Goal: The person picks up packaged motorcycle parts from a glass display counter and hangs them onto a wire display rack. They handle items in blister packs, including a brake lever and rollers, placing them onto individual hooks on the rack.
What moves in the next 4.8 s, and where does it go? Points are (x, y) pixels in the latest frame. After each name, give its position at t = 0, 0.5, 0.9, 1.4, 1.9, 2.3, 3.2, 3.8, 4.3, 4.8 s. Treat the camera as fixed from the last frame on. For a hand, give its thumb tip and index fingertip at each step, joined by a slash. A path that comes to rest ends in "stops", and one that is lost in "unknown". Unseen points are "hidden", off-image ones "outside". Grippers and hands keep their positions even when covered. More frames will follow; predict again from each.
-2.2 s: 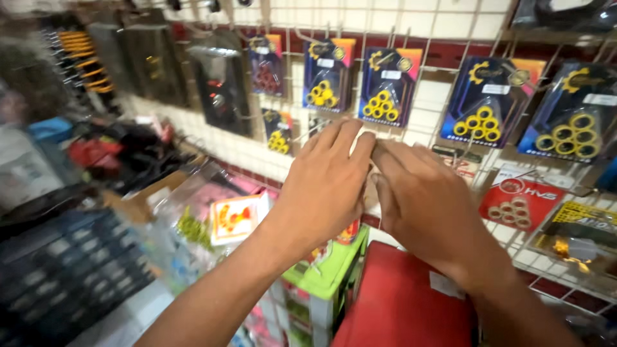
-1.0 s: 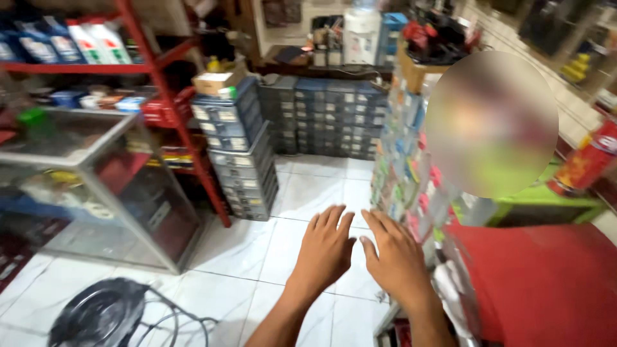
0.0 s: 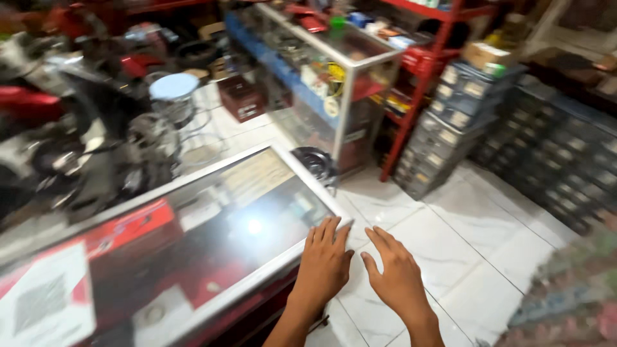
left hand: (350, 254)/(346, 227) (188, 294)/(177, 271) outside/(16, 336) outside outside outside outside outside unknown
right hand: (365, 255)/(368, 230) (209, 285)/(206, 255) (70, 328)/(56, 299) outside outside outside outside outside outside outside

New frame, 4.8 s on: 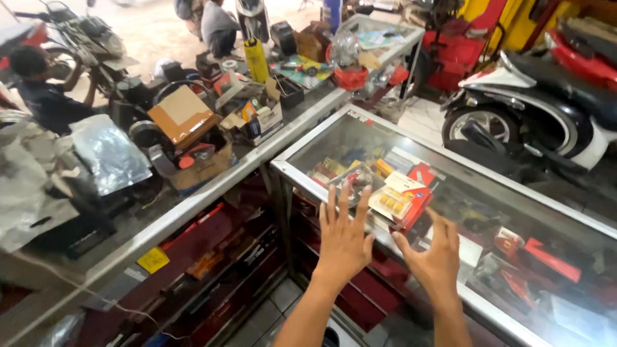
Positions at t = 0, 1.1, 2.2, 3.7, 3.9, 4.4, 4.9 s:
black blister pack with red and silver metal part: (354, 182) (354, 182) (344, 157) (342, 249) (333, 294) outside outside
left hand: (371, 238)/(365, 190) (351, 189)/(349, 152) (349, 178)/(347, 144) (327, 219)/(345, 225) (323, 258)/(322, 269) outside outside
right hand: (398, 236)/(429, 210) (369, 214)/(397, 185) (357, 202)/(394, 176) (346, 262)/(348, 258) (332, 305)/(342, 305) outside outside

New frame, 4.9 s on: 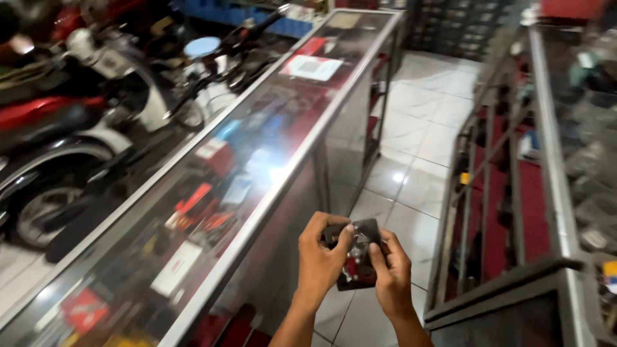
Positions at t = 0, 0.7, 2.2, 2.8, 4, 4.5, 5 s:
black blister pack with red and silver metal part: (356, 254) (462, 258) (530, 107) (528, 74) (533, 14) (544, 19) (554, 8)
left hand: (349, 226)/(346, 223) (461, 229)/(450, 241) (527, 84)/(534, 93) (520, 61)/(525, 68) (528, 5)/(530, 13) (545, 1)/(548, 7) outside/(549, 9)
right hand: (373, 244)/(366, 231) (488, 257)/(476, 249) (547, 112)/(542, 115) (543, 74)/(533, 75) (546, 15)/(542, 18) (556, 25)/(556, 30) (569, 6)/(567, 8)

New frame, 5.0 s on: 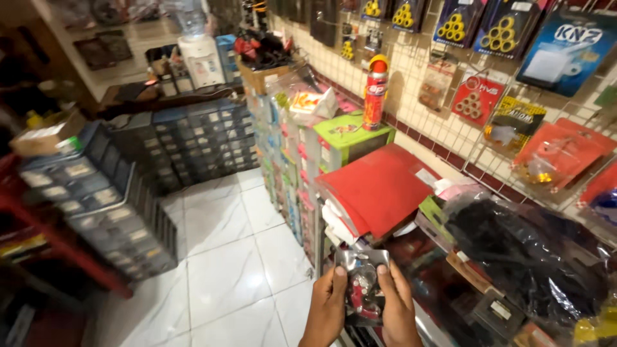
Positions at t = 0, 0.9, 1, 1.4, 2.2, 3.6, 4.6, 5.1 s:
black blister pack with red and silver metal part: (362, 285) (316, 155) (326, 140) (336, 90) outside outside outside outside
left hand: (342, 266)/(352, 281) (304, 148)/(314, 152) (312, 130)/(323, 123) (330, 68)/(343, 68) outside outside outside unknown
right hand: (382, 267)/(370, 253) (351, 152)/(345, 149) (361, 138)/(354, 142) (371, 89)/(366, 87) outside outside outside outside

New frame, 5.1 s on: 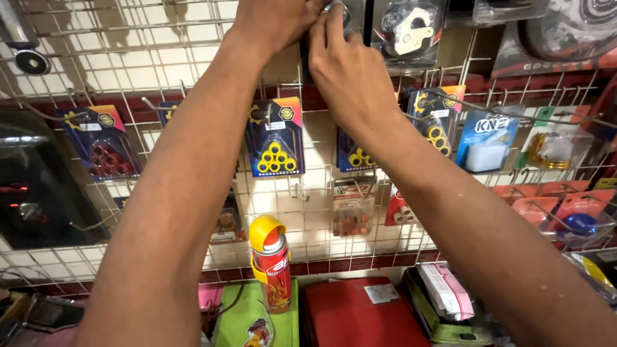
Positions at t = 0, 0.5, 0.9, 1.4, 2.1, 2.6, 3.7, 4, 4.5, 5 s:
black blister pack with red and silver metal part: (335, 14) (313, 24) (309, 30) (320, 37) (340, 35) (350, 60) hidden hidden hidden hidden
right hand: (339, 63)/(331, 14) (342, 64)/(331, 29) (342, 71)/(330, 31) (345, 76)/(335, 29) (325, 110)/(338, 57) (312, 155)/(320, 95) outside unknown

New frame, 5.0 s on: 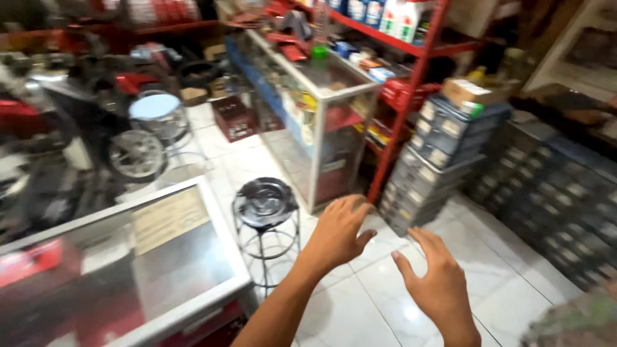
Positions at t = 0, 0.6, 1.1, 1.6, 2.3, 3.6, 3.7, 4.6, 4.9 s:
left hand: (373, 234)/(370, 209) (157, 294)/(143, 269) outside outside outside unknown
right hand: (396, 255)/(412, 231) (190, 311)/(197, 276) outside outside outside unknown

